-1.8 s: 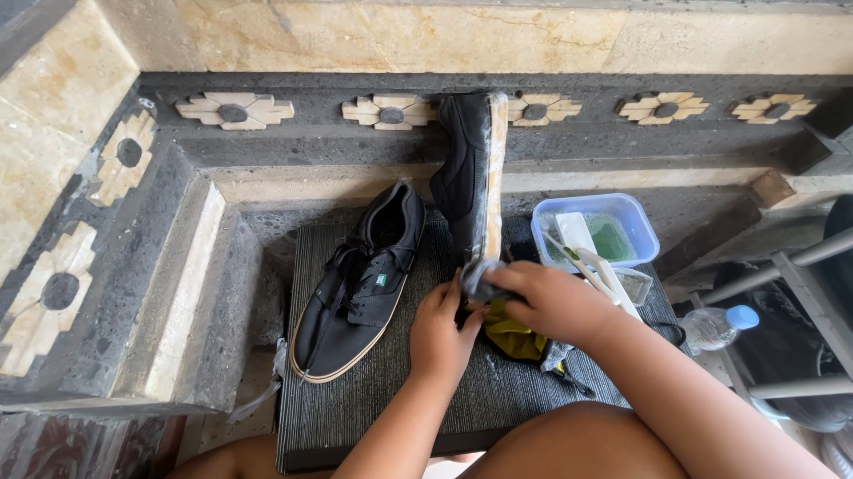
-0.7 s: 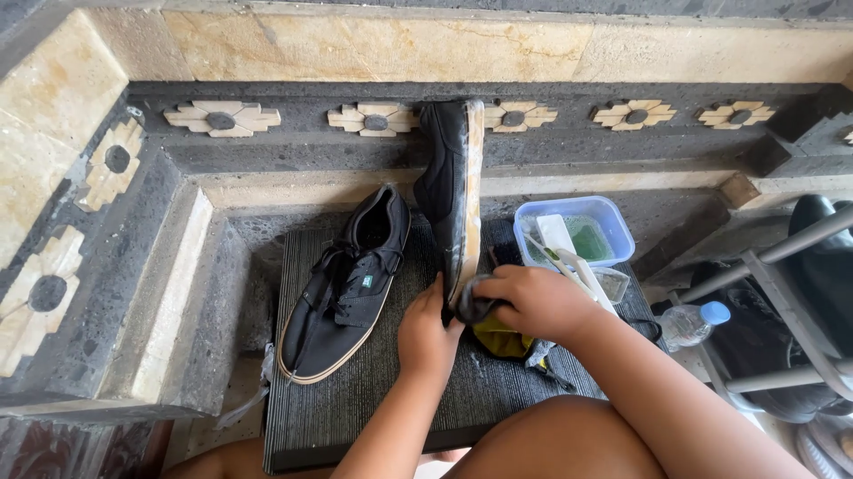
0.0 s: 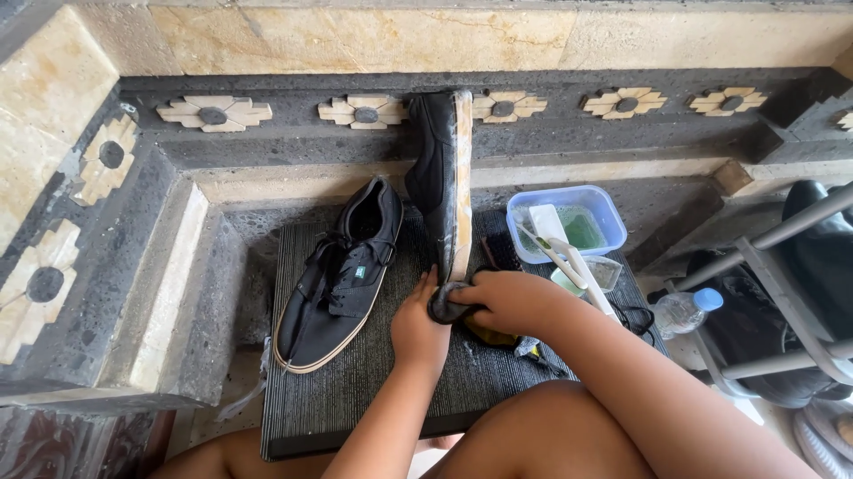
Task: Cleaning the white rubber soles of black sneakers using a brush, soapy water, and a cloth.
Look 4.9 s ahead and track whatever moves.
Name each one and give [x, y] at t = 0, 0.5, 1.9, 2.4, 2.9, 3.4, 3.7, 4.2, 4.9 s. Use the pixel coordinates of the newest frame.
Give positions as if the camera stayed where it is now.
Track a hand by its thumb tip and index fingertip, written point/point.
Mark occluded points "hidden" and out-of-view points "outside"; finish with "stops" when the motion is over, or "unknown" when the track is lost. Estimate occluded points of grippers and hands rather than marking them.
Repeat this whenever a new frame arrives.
right hand: [477, 313]/[454, 302] [485, 318]/[458, 306] [490, 283]/[466, 273] [502, 280]/[465, 275] [484, 285]/[467, 282] [474, 295]/[451, 291] [474, 300]/[449, 280] [485, 275]/[471, 261] [499, 281]/[461, 281]

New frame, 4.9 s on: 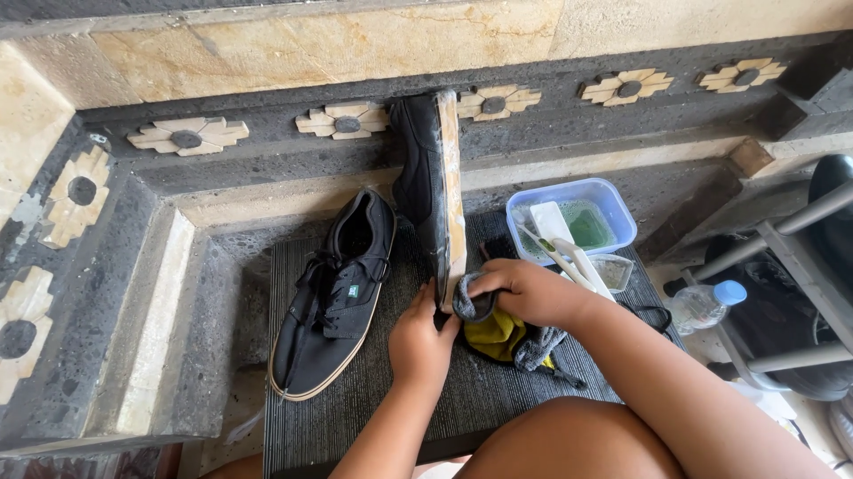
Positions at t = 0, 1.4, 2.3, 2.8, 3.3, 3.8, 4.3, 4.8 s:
black sneaker with soapy tan sole: [435, 196] [431, 214] [435, 199] [431, 204] [433, 194] stops
gray and yellow cloth: [503, 331] [512, 372] [562, 325] [501, 320] [499, 301] [500, 301] [497, 308] [494, 309]
left hand: [457, 312]/[432, 281] [465, 312]/[435, 292] [471, 301]/[438, 285] [463, 318]/[423, 273] [459, 314]/[432, 271] [465, 311]/[434, 271] stops
right hand: [501, 292]/[460, 294] [513, 336]/[468, 327] [528, 262]/[492, 241] [476, 272]/[459, 289] [491, 255]/[484, 267] [500, 261]/[481, 245] [495, 273]/[472, 266] [491, 278]/[475, 282]

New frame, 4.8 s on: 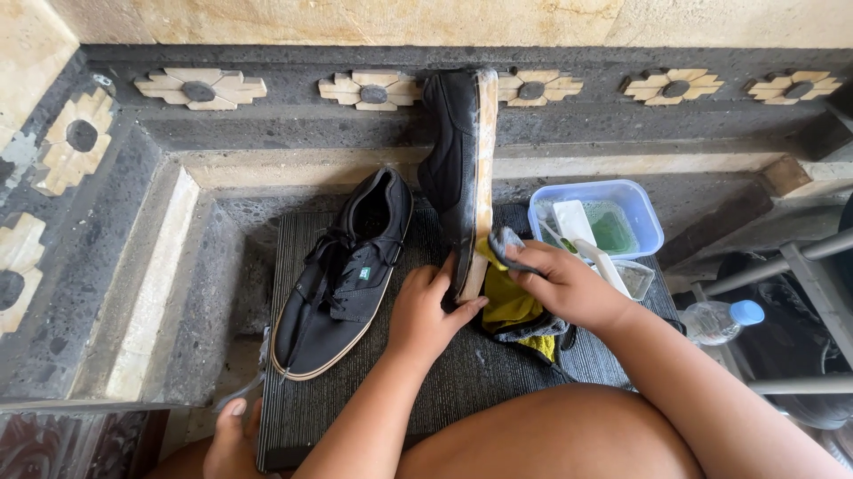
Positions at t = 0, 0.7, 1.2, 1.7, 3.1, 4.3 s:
gray and yellow cloth: [516, 302] [515, 308] [519, 315] [518, 315] [525, 287] [521, 286]
right hand: [516, 270]/[498, 273] [507, 276]/[484, 257] [500, 278]/[481, 270] [505, 277]/[485, 266] [519, 237]/[500, 244] [519, 236]/[489, 223]

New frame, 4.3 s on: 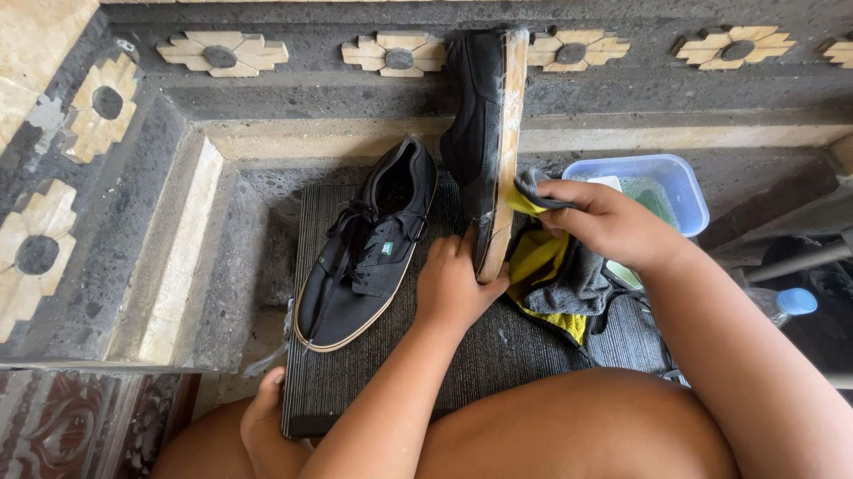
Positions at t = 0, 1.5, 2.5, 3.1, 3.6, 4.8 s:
gray and yellow cloth: [554, 266] [554, 284] [556, 255] [558, 262] [557, 249] [554, 250]
right hand: [554, 214]/[522, 199] [533, 226]/[503, 231] [542, 185]/[525, 181] [531, 188]/[500, 179] [549, 162]/[528, 147] [551, 179]/[521, 175]

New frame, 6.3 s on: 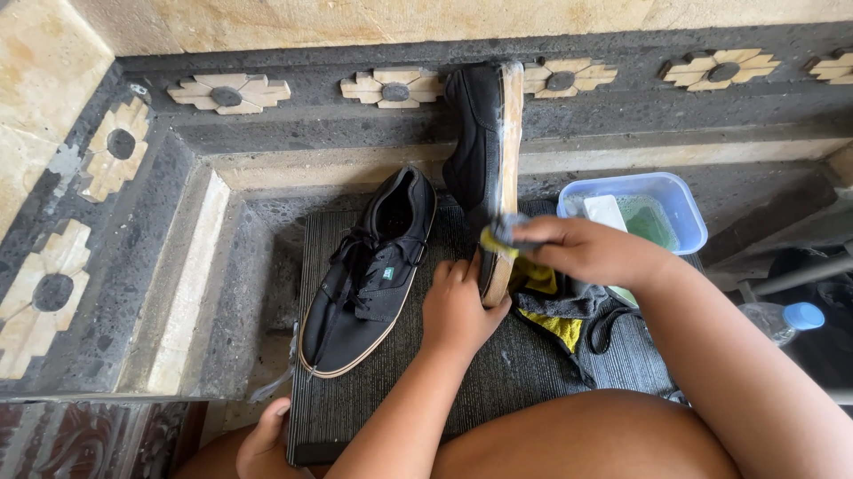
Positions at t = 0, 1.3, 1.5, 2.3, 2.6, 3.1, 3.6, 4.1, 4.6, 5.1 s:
gray and yellow cloth: [550, 290] [552, 293] [553, 274] [551, 278] [551, 285] [555, 281] [558, 296] [559, 267] [552, 255] [553, 264]
right hand: [532, 244]/[496, 237] [553, 233]/[522, 231] [558, 221]/[529, 220] [554, 228]/[527, 224] [548, 238]/[517, 231] [550, 229]/[526, 222] [540, 246]/[512, 243] [559, 198]/[549, 206] [547, 175]/[539, 178] [550, 195]/[527, 169]

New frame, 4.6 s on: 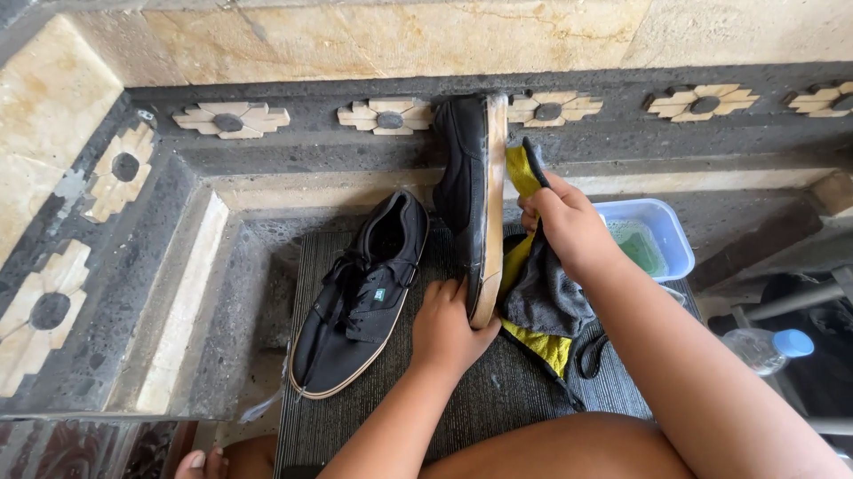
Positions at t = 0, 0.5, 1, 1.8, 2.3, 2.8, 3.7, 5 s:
black sneaker with soapy tan sole: [473, 204] [472, 204] [472, 207] [479, 195] [479, 222] stops
gray and yellow cloth: [540, 281] [541, 289] [543, 251] [539, 234] [543, 237] [542, 244] [540, 263] [543, 256]
left hand: [493, 320]/[472, 291] [492, 321]/[471, 294] [489, 319]/[471, 293] [505, 302]/[459, 231] [501, 320]/[461, 256] [502, 317]/[461, 254] [505, 327]/[458, 255] [502, 327]/[466, 254]
right hand: [534, 203]/[527, 205] [537, 222]/[515, 195] [544, 157]/[530, 123] [532, 130]/[536, 125] [538, 143]/[530, 120] [531, 144]/[511, 127] [517, 161]/[507, 131] [530, 159]/[510, 135]

